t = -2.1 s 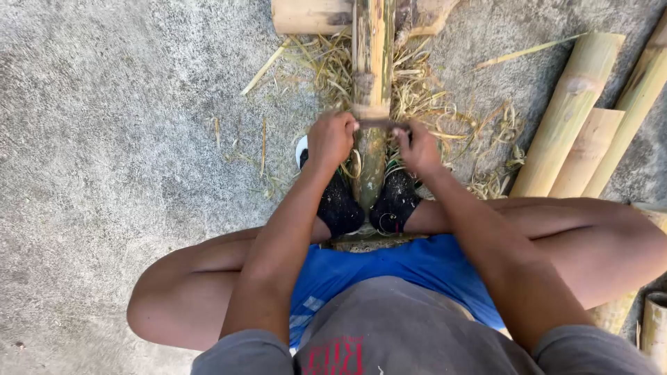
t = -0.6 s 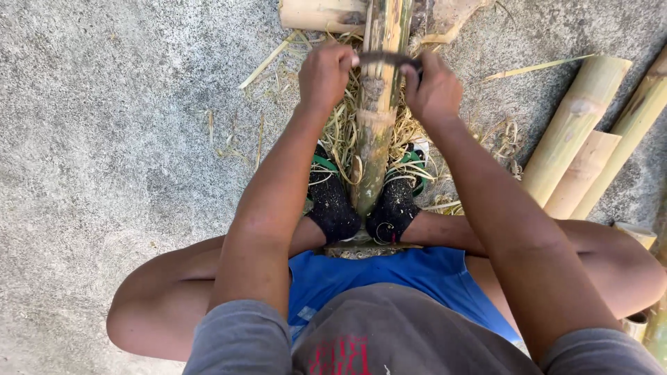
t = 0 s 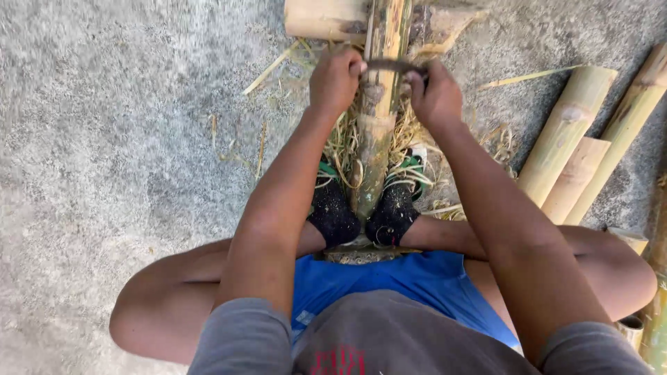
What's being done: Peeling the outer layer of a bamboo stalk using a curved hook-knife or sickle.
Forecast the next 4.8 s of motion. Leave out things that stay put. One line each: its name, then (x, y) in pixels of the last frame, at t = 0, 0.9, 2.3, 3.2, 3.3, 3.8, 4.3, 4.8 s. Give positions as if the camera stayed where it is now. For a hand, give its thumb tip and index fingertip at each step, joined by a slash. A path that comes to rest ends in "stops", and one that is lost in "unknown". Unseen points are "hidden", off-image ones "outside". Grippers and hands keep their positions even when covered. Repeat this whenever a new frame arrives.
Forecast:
curved metal sickle: (392, 66) (390, 68) hidden hidden outside (396, 110) outside (391, 104)
left hand: (361, 63)/(357, 69) (359, 72)/(355, 75) outside unknown
right hand: (413, 73)/(420, 79) (410, 74)/(421, 77) outside outside outside (412, 113)/(422, 115) outside (407, 109)/(420, 117)

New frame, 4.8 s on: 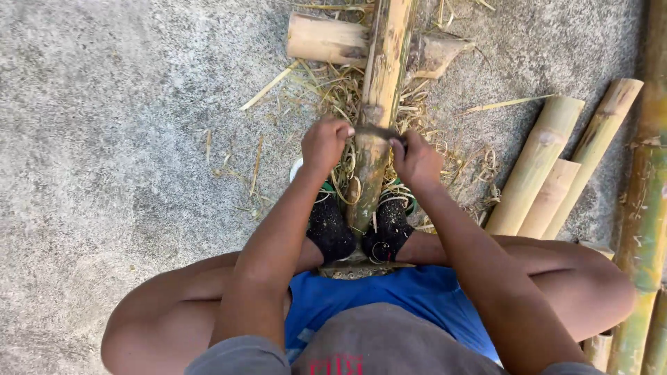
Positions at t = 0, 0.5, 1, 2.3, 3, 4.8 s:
curved metal sickle: (378, 132) (402, 35) (377, 110) (376, 109) (417, 75) hidden
long partly peeled bamboo stalk: (382, 83) (382, 83) (382, 83) (382, 83) (364, 77) (361, 41)
left hand: (344, 129)/(347, 136) (367, 35)/(364, 42) (348, 101)/(346, 106) (348, 110)/(346, 116) (390, 118)/(341, 90) unknown
right hand: (393, 138)/(405, 145) (424, 48)/(432, 56) (397, 107)/(405, 117) (394, 119)/(403, 126) (429, 108)/(422, 124) outside

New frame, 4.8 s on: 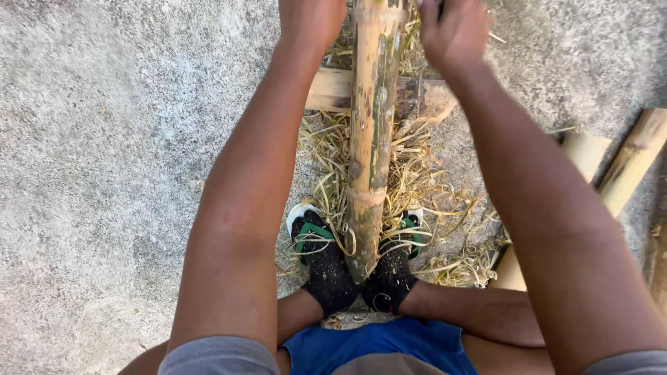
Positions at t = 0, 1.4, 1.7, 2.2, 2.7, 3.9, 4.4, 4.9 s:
curved metal sickle: hidden hidden (374, 85) (367, 227) (365, 216) hidden (373, 169) (373, 178)
right hand: outside/(430, 7) (429, 8)/(447, 21) (407, 89)/(413, 90) (387, 233)/(396, 232) (385, 225)/(397, 225) unknown

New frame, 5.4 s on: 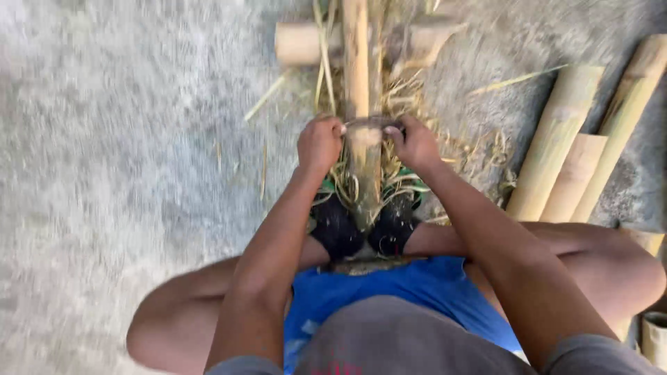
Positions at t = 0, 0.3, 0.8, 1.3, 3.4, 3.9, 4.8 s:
curved metal sickle: (372, 122) (374, 136) (378, 100) (380, 109) hidden outside (365, 122)
left hand: (340, 109)/(341, 112) (341, 132)/(342, 138) (346, 100)/(347, 103) (345, 97)/(346, 101) outside outside (334, 129)/(334, 132)
right hand: (394, 108)/(398, 106) (393, 136)/(400, 133) (397, 109)/(400, 111) (395, 115)/(398, 119) outside outside (385, 118)/(390, 115)

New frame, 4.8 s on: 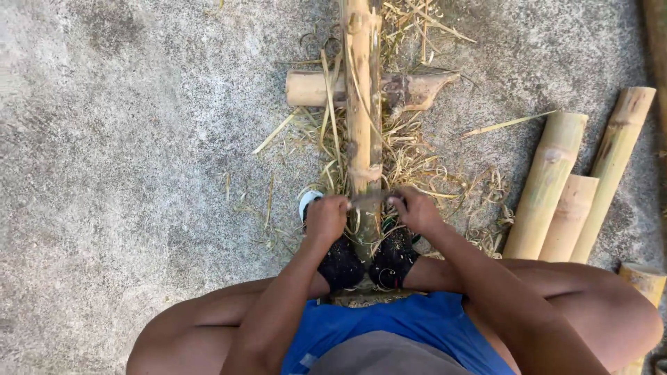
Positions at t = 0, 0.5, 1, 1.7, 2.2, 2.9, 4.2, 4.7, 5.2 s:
curved metal sickle: (371, 199) (375, 6) (373, 55) (370, 120) (361, 230) (388, 199) (353, 62) (343, 22) outside
left hand: (343, 205)/(343, 207) (342, 10)/(341, 15) unknown
right hand: (388, 197)/(393, 193) (393, 8)/(396, 16) unknown

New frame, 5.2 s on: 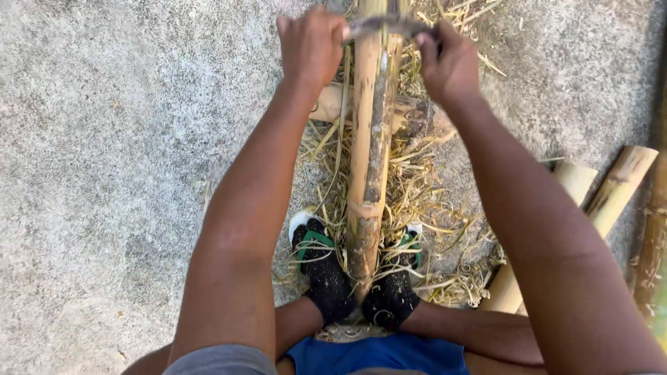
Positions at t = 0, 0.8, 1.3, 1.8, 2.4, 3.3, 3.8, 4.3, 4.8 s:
curved metal sickle: (388, 23) (377, 235) (394, 19) (372, 144) (353, 249) (354, 244) (374, 29) (366, 101) (358, 165)
left hand: (339, 28)/(342, 32) (341, 238)/(342, 234) (344, 31)/(335, 42) unknown
right hand: (422, 34)/(424, 43) (400, 249)/(403, 247) (433, 27)/(436, 34) (411, 74)/(414, 78) (376, 264)/(385, 262) (376, 253)/(383, 250) (412, 35)/(415, 39) (414, 31)/(417, 41) (382, 171)/(389, 176)

